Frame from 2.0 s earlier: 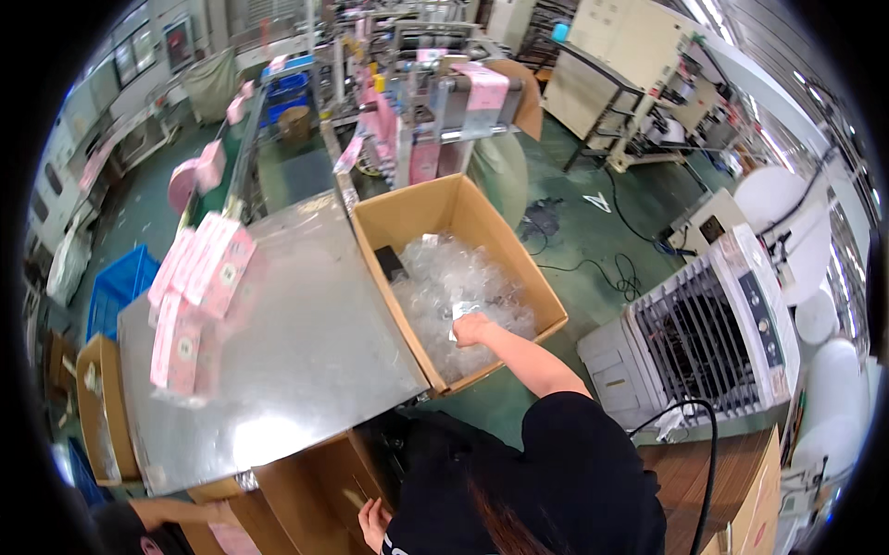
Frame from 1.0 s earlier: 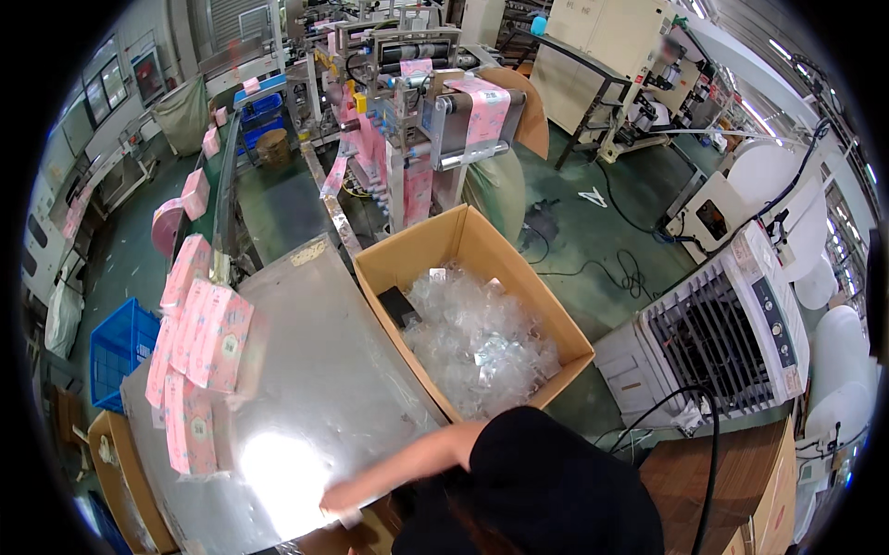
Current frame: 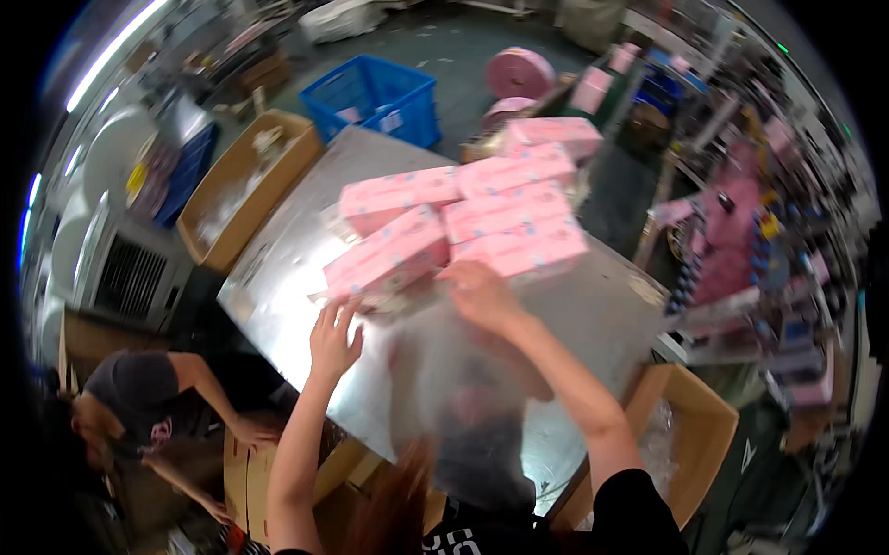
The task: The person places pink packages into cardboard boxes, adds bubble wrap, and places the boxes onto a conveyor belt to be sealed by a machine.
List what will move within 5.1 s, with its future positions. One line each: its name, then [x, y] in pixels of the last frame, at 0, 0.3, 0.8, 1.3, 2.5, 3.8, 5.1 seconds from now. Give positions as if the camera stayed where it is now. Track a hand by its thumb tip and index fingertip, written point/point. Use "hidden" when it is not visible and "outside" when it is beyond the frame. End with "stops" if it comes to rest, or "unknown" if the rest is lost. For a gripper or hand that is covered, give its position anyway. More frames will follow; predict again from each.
pink tissue package: [389, 258] [391, 250] [371, 285] [467, 361] [429, 444] [376, 533] hidden
pink tissue package: [517, 171] [493, 165] [491, 358] [523, 377] [486, 442] [397, 531] hidden
pink tissue package: [507, 211] [507, 211] [521, 332] [555, 386] [519, 410] [391, 500] hidden
pink tissue package: [521, 251] [521, 251] [555, 290] [584, 395] [569, 398] [403, 475] hidden
pink tissue package: [551, 136] [551, 136] [551, 136] [464, 197] [392, 451] [366, 542] hidden
left hand: [360, 326]/[355, 295] [371, 297]/[345, 251] [365, 340]/[327, 300] [442, 252]/[429, 214] [408, 401]/[398, 363] [411, 547]/[370, 530] [404, 466]/[404, 464]
right hand: [452, 281]/[443, 272] [451, 180]/[460, 170] [441, 288]/[469, 285] [559, 400]/[608, 370] [558, 404]/[544, 394] [436, 490]/[394, 479] [475, 283]/[488, 252]

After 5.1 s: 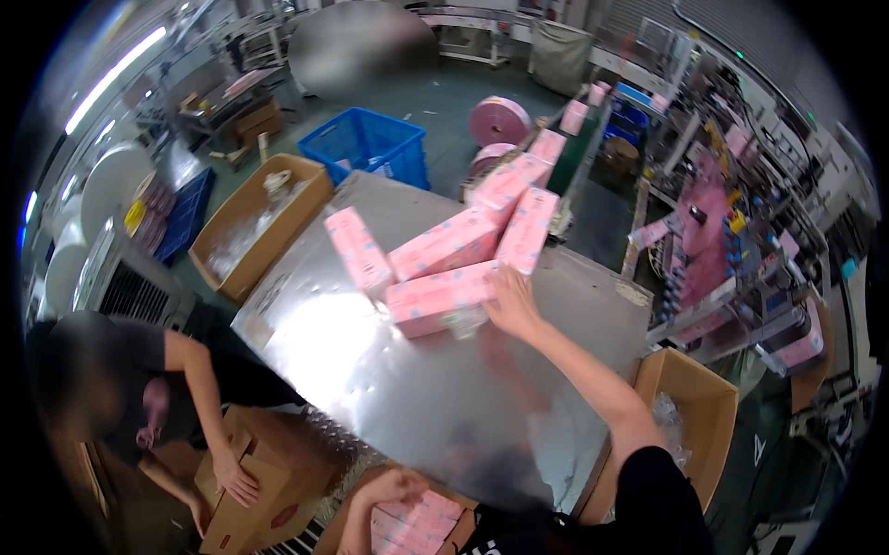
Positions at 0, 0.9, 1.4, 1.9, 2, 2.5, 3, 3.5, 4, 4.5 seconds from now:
pink tissue package: [444, 296] [587, 358] [596, 364] [602, 362] [595, 355] [598, 366] [568, 378] [511, 368] [399, 527] [403, 510]
pink tissue package: [528, 232] [584, 361] [594, 365] [602, 366] [591, 363] [567, 372] [554, 393] [483, 424] outside [382, 550]
pink tissue package: [444, 246] [518, 375] [530, 377] [542, 381] [533, 380] [525, 380] [489, 413] [408, 435] outside outside
pink tissue package: [510, 185] [510, 185] [507, 343] [522, 383] [522, 383] [496, 376] [469, 429] [384, 477] outside outside
pink tissue package: hidden hidden [479, 229] [451, 238] [444, 238] [415, 366] [442, 441] [371, 500] outside outside
left hand: [420, 484]/[420, 485] [427, 313]/[410, 270] [439, 342]/[421, 301] [448, 254]/[435, 222] [434, 268]/[422, 234] [416, 407]/[374, 356] [434, 251]/[445, 247] [437, 346]/[441, 327] outside outside
right hand: [479, 302]/[488, 275] [553, 374]/[587, 347] [563, 386]/[598, 352] [571, 390]/[607, 352] [565, 387]/[600, 348] [578, 393]/[623, 353] [580, 375]/[555, 381] [529, 397]/[513, 392] outside/[385, 528] [437, 523]/[384, 520]

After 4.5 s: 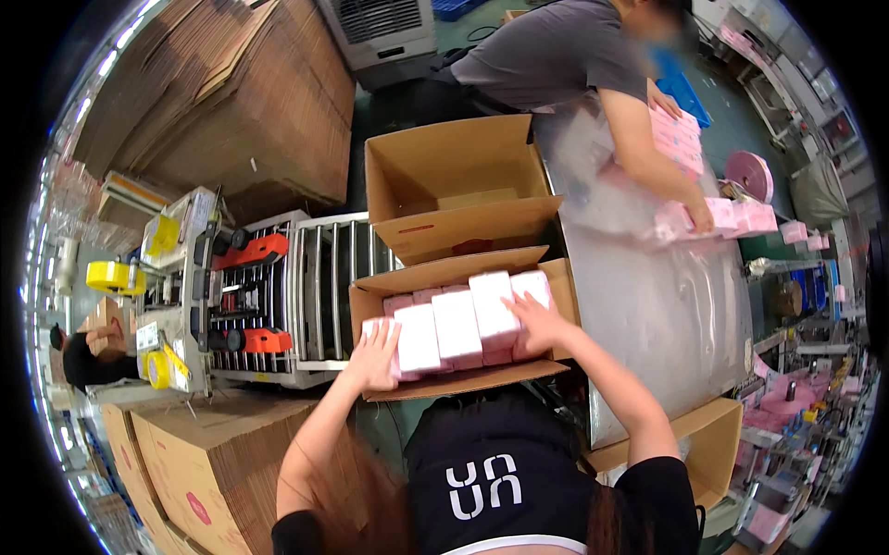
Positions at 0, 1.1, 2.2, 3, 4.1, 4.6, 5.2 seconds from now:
brown cardboard box: [461, 326] [403, 295] [332, 307] [204, 315] [93, 390] stops
brown cardboard box: hidden [190, 494] [190, 494] [190, 494] outside [393, 375] [427, 345]
pink tissue package: [532, 305] [458, 306] hidden hidden hidden hidden hidden
pink tissue package: [495, 311] [425, 302] hidden hidden hidden hidden hidden
pink tissue package: [457, 329] [395, 301] hidden hidden hidden hidden hidden
pink tissue package: [417, 339] [354, 299] hidden hidden hidden hidden hidden
pink tissue package: [381, 347] [339, 297] hidden hidden hidden hidden hidden
left hand: [396, 377]/[395, 324] [321, 314]/[325, 279] [311, 308]/[307, 293] [211, 362]/[209, 355] [267, 534]/[268, 540] [217, 396]/[233, 392] [352, 387]/[358, 385]
right hand: [533, 343]/[504, 297] [419, 312]/[428, 280] [394, 331]/[406, 331] [326, 316]/[327, 319] [475, 388]/[465, 367] [521, 340]/[529, 326] [521, 321]/[553, 269]

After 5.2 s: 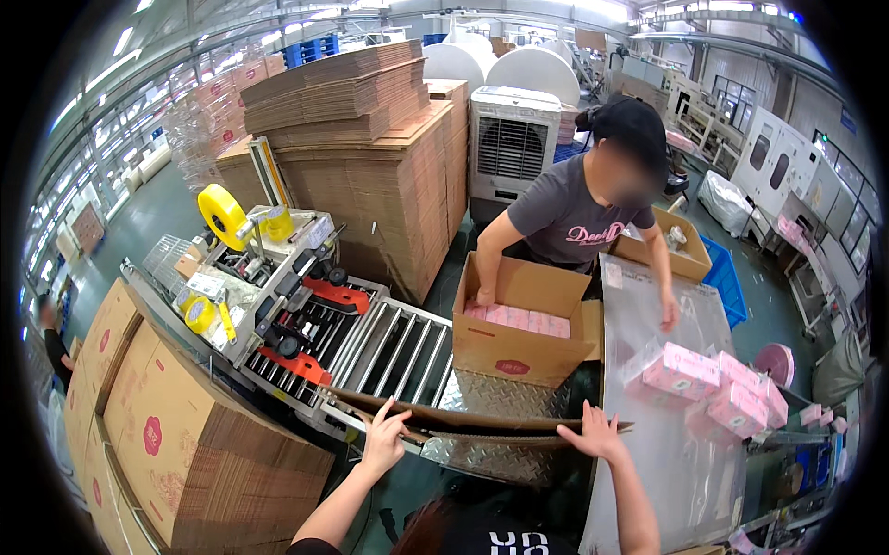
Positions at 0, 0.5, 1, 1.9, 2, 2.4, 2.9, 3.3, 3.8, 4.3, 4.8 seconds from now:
brown cardboard box: [479, 425] [512, 432] [510, 427] [449, 408] [487, 435] [500, 426] stops
small clear plastic wrap: hidden hidden hidden hidden hidden hidden hidden outside outside [572, 458] hidden
left hand: [395, 434]/[403, 434] [447, 476]/[447, 480] [485, 388]/[489, 371] [324, 389]/[323, 371] [366, 412]/[368, 398] [407, 407]/[409, 380] [425, 393]/[423, 407] [447, 425]/[442, 400] [507, 477]/[520, 473] [574, 444]/[579, 433] [565, 468]/[553, 435]
right hand: [559, 431]/[592, 402] [554, 450]/[571, 455] [548, 470]/[563, 436] [459, 466]/[451, 448] [426, 483]/[430, 461] [566, 460]/[569, 449] [578, 447]/[570, 446] outside outside [574, 461]/[566, 457] [637, 415]/[646, 390]

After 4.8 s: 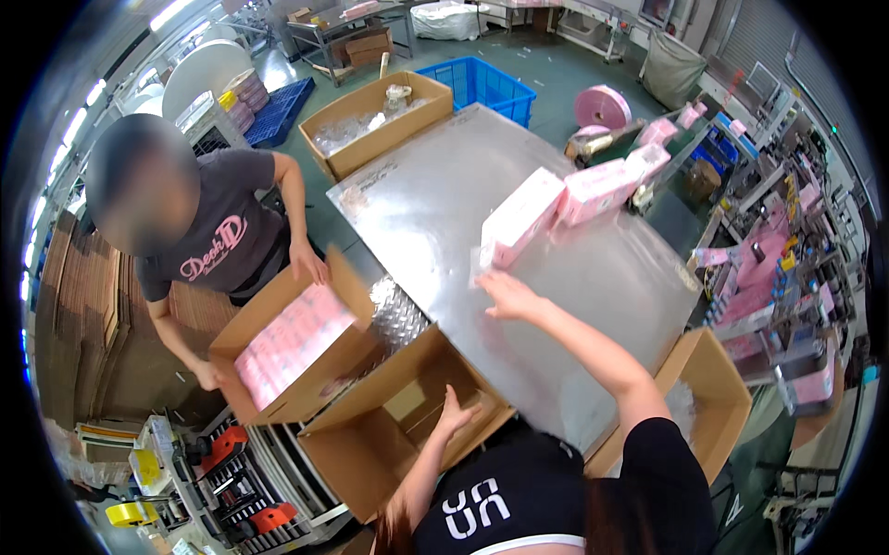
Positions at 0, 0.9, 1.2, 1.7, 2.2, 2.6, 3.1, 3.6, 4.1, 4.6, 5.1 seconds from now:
pink tissue package: [522, 216] [482, 265] [477, 257] [475, 258] [476, 256] [500, 264] [502, 310] [451, 361] [293, 477] [346, 474] [346, 452]
pink tissue package: [600, 191] [542, 233] [513, 281] [507, 274] [507, 273] [528, 276] [540, 309] [500, 334] [328, 448] [374, 457] [374, 441]
pink tissue package: [646, 162] [646, 162] [592, 159] [563, 260] [563, 260] [563, 260] [583, 287] [541, 316] [356, 426] [398, 447] [393, 424]
pink tissue package: hidden [635, 159] [635, 159] [605, 197] [608, 307] [608, 307] [616, 311] [589, 307] [410, 390] [432, 425] [426, 409]
pink tissue package: hidden [668, 108] [668, 108] [668, 108] [668, 108] [585, 199] [643, 278] [620, 284] [430, 369] [424, 387] [440, 392]
left hand: [481, 405]/[445, 384] [478, 301]/[447, 274] [483, 302]/[439, 272] [479, 294]/[438, 273] [483, 290]/[446, 270] [504, 312]/[473, 275] [491, 306]/[484, 313] [454, 345]/[452, 329] [338, 496]/[327, 470] [424, 483]/[383, 458] [382, 418]/[369, 417]
right hand: [489, 313]/[475, 282] [537, 284]/[510, 262] [556, 173]/[557, 161] [591, 231]/[624, 210] [605, 239]/[594, 204] [573, 198]/[604, 172] [651, 306]/[640, 311] [632, 286]/[617, 282] [488, 393]/[463, 365] [460, 435]/[429, 406] [430, 383]/[419, 367]

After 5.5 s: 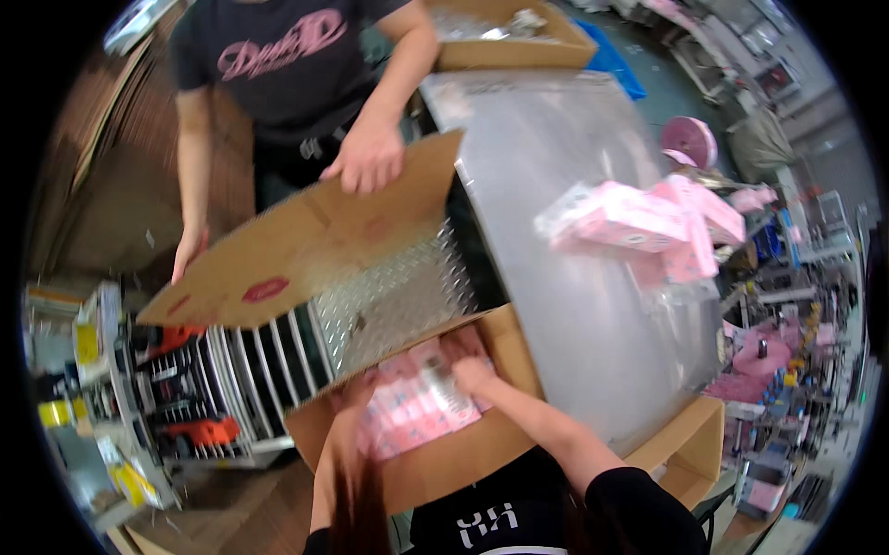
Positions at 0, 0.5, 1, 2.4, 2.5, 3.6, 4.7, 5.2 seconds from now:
pink tissue package: [358, 423] [377, 419] hidden hidden hidden hidden hidden hidden
pink tissue package: [386, 412] [406, 396] hidden hidden hidden hidden hidden hidden
pink tissue package: [414, 398] [438, 378] hidden hidden hidden hidden hidden hidden
pink tissue package: [444, 384] [468, 364] hidden hidden hidden hidden hidden hidden
pink tissue package: [471, 365] [495, 380] hidden hidden hidden hidden hidden hidden
pink tissue package: [628, 218] [628, 218] [561, 216] [509, 232] [511, 230] [466, 341] [341, 412] [358, 407]
pink tissue package: [683, 233] [669, 218] [690, 303] [704, 368] [704, 368] [692, 330] [473, 396] [471, 395]
pink tissue package: [714, 212] [714, 212] [714, 212] [714, 212] [714, 212] [645, 339] [433, 393] [440, 403]
pink tissue package: hidden [786, 211] [786, 211] [786, 211] [786, 211] [632, 340] [390, 472] [389, 462]
pink tissue package: hidden [807, 208] [807, 208] [750, 243] [750, 250] [618, 370] [349, 517] [346, 497]
left hand: [380, 377]/[375, 371] [474, 377]/[472, 363] [611, 231]/[618, 181] [582, 257]/[552, 204] [584, 262]/[554, 206] [521, 359]/[503, 328] [343, 448]/[337, 406] [357, 453]/[346, 435]
right hand: [463, 379]/[458, 369] [672, 245]/[694, 217] [704, 284]/[721, 276] [648, 291]/[653, 250] [654, 304]/[668, 262] [682, 338]/[665, 329] [474, 382]/[434, 347] [455, 365]/[443, 345]

